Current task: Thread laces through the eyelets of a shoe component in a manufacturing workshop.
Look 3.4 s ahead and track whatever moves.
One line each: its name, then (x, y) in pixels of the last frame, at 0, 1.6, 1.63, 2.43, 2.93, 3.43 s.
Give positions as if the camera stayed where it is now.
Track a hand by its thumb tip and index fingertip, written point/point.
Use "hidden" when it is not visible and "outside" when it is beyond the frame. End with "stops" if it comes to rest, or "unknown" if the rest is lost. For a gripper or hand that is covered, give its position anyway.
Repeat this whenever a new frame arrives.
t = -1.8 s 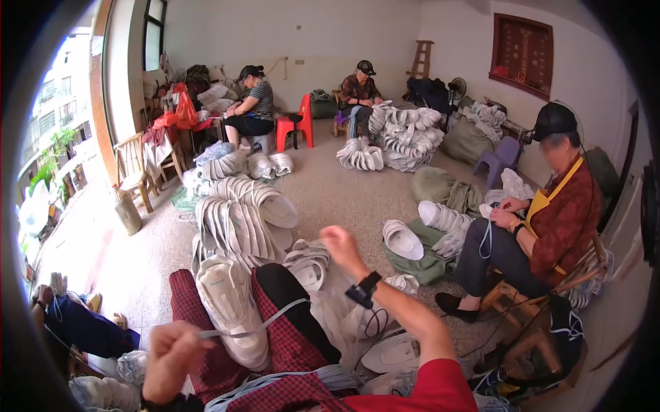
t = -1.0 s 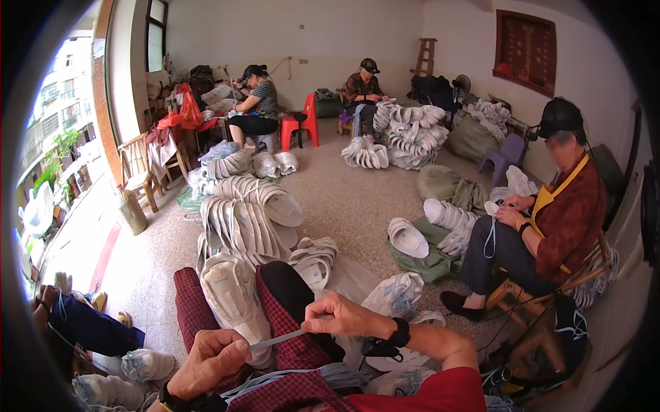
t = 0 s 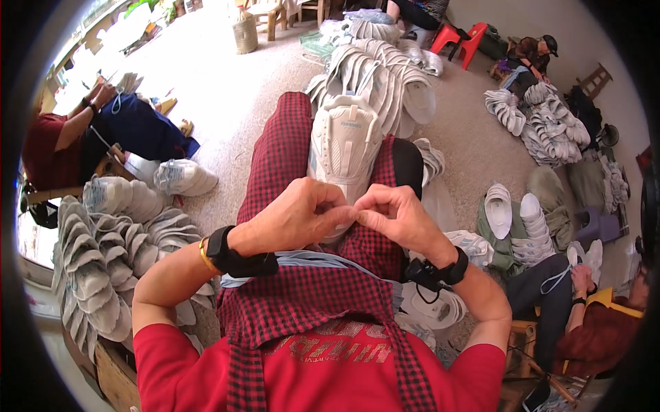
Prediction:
light blue shoelace: (354, 213) (342, 174) (342, 174) (342, 177) (282, 172) (269, 189)
white shoe upper: (343, 154) (340, 168) stops
left hand: (351, 216)/(334, 224) (329, 179)/(328, 177) (330, 179)/(328, 176) (330, 175)/(328, 170) (147, 172)/(147, 166) (183, 141)/(185, 128)
right hand: (357, 215)/(353, 214) (350, 177)/(356, 175) (351, 176)/(356, 175) (353, 177)/(354, 174) (365, 190)/(365, 178) (380, 194)/(382, 185)

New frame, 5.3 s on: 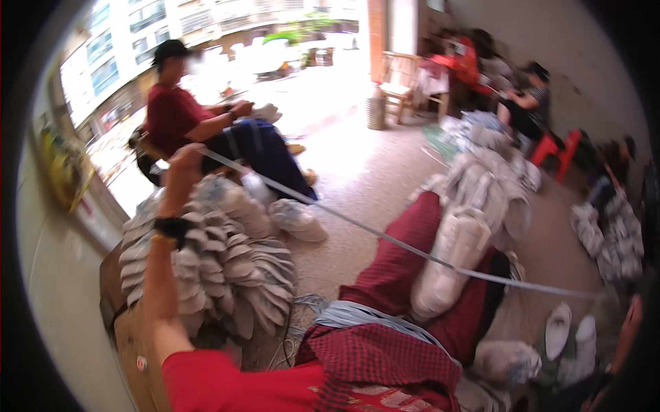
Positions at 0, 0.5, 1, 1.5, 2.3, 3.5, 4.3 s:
light blue shoelace: (428, 257) (436, 262) (485, 283) (444, 265) (445, 269) (444, 272) (434, 270)
left hand: (197, 156)/(200, 149) (114, 142)/(116, 136) (130, 145)/(123, 139) (420, 227)/(425, 220) (432, 271)/(432, 264) (429, 270)/(444, 259) (427, 265)/(440, 260)

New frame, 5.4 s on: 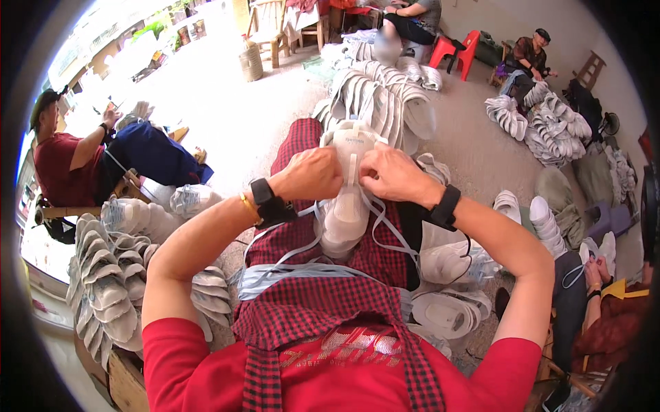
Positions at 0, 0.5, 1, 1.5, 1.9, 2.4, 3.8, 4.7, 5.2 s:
light blue shoelace: (361, 203) (364, 195) (352, 188) (349, 189) (343, 183) (339, 180) (349, 167) (347, 182) (341, 185)
left hand: (333, 177)/(324, 178) (340, 173)/(333, 176) (347, 140)/(357, 146) (364, 142)/(369, 155) (296, 48)/(322, 31) (279, 62)/(294, 49) (260, 96)/(260, 93) (328, 192)/(322, 190) (330, 219)/(329, 202)
right hand: (371, 180)/(367, 178) (364, 136)/(364, 137) (368, 137)/(358, 142) (370, 137)/(357, 139) (364, 147)/(353, 146) (361, 191)/(359, 185) (340, 112)/(338, 131) (330, 127)/(331, 139) (332, 127)/(334, 141)

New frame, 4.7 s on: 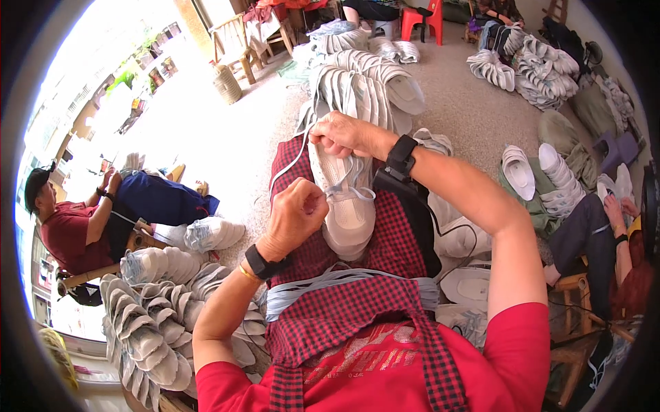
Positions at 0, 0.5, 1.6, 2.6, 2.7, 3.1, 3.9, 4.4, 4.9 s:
light blue shoelace: (345, 180) (341, 186) (347, 164) (333, 177) (335, 174) (344, 188) (352, 197) (351, 190) (345, 186)
left hand: (326, 198)/(320, 197) (335, 225)/(328, 208) (341, 196)/(333, 188) (353, 181)/(344, 172) (340, 174)/(331, 173) (204, 185)/(209, 182) (151, 182)/(145, 178) (325, 182)/(320, 184) (309, 188)/(311, 178)
right hand: (311, 133)/(316, 143) (312, 133)/(318, 146) (317, 81)/(322, 96) (225, 83)/(225, 132) (249, 43)/(241, 97) (519, 29)/(519, 39) (460, 145)/(463, 150) (364, 177)/(374, 175) (365, 175)/(375, 175)

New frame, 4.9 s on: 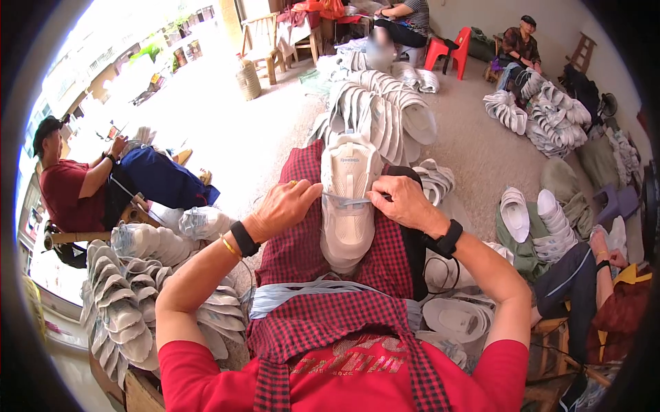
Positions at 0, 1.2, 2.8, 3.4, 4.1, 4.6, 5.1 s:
light blue shoelace: (346, 202) (346, 203) (346, 212) (343, 213) (350, 214) (356, 215) (363, 213)
left hand: (314, 198)/(318, 189) (197, 175)/(202, 168) (310, 185)/(316, 178) (318, 196)/(323, 192) (318, 200)/(321, 197) (322, 199)/(324, 195) (325, 201)/(324, 196)
right hand: (370, 195)/(379, 196) (416, 184)/(411, 181) (382, 196)/(387, 193) (379, 201)/(379, 196) (376, 203)/(380, 198) (367, 200)/(371, 194) (371, 200)/(374, 195)

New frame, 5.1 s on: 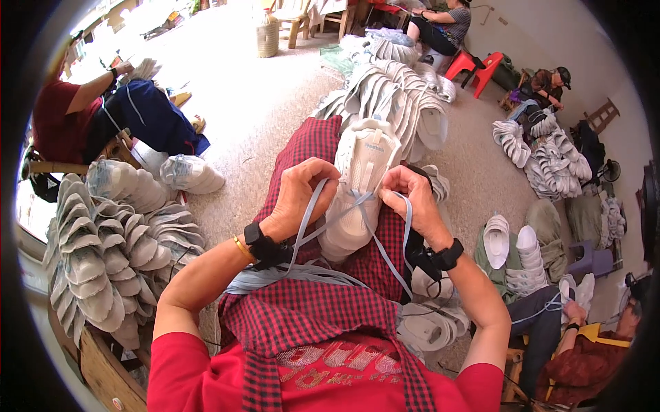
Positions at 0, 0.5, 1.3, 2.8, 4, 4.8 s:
light blue shoelace: (359, 200) (374, 201) (364, 196) (382, 246) (364, 184) (360, 185)
left hand: (334, 180)/(333, 175) (358, 188)/(357, 176) (350, 174)/(352, 169) (395, 196)/(397, 190) (265, 97)/(283, 86) (331, 187)/(331, 177)
right hand: (381, 192)/(385, 187) (390, 190)/(395, 188) (392, 184)/(388, 177) (399, 152)/(392, 159) (471, 144)/(454, 157) (409, 178)/(412, 170)

